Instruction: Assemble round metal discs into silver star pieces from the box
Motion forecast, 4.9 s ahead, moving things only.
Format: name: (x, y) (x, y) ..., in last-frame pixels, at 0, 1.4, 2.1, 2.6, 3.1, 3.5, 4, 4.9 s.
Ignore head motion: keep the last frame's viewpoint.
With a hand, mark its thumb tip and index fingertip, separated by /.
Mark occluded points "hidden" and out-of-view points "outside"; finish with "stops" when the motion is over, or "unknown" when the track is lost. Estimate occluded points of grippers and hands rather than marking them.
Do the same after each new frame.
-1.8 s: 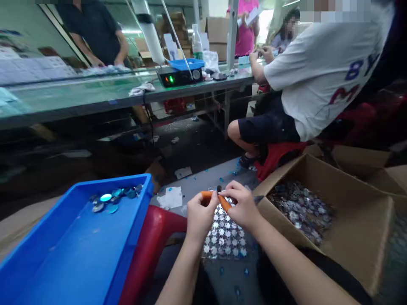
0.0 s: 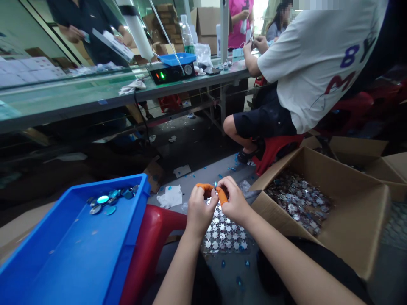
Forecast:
round metal disc: (216, 185) (214, 185) (216, 186) (215, 188) (220, 185) (220, 190) stops
left hand: (214, 191)/(214, 191) (210, 190)/(211, 188) (214, 190)/(215, 190) (212, 192)/(213, 191) (218, 192)/(217, 187) (217, 195)/(217, 192) (207, 183)/(215, 192) (219, 190)/(219, 189)
right hand: (217, 192)/(218, 191) (214, 187)/(216, 187) (214, 189)/(217, 187) (214, 197)/(219, 191) (219, 196)/(223, 189) (221, 199)/(225, 195) (227, 202)/(225, 201) (226, 204)/(225, 202)

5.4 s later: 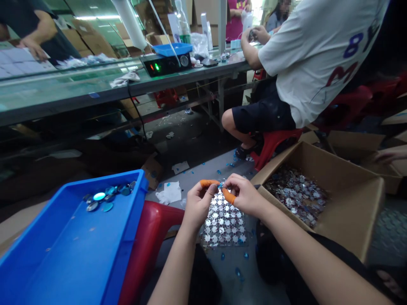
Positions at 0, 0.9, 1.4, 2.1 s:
left hand: (218, 185)/(218, 184) (219, 188)/(215, 180) (216, 191)/(219, 185) (221, 193)/(220, 191)

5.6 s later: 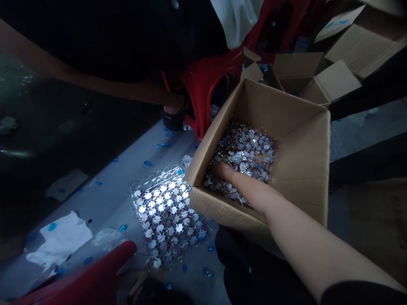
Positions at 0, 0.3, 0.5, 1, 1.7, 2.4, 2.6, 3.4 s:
right hand: (214, 177)/(214, 172) (215, 176)/(215, 172) (217, 169)/(219, 167) (220, 202)/(220, 177) unknown

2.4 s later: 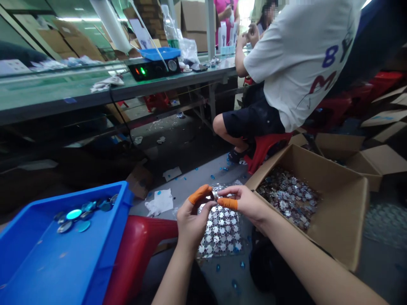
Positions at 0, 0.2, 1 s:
round metal disc: (211, 196) (214, 196) (225, 190)
silver star piece: (216, 196) (216, 196) (225, 190)
right hand: (219, 204)/(216, 195) (217, 203)/(216, 194) (232, 193)/(222, 196)

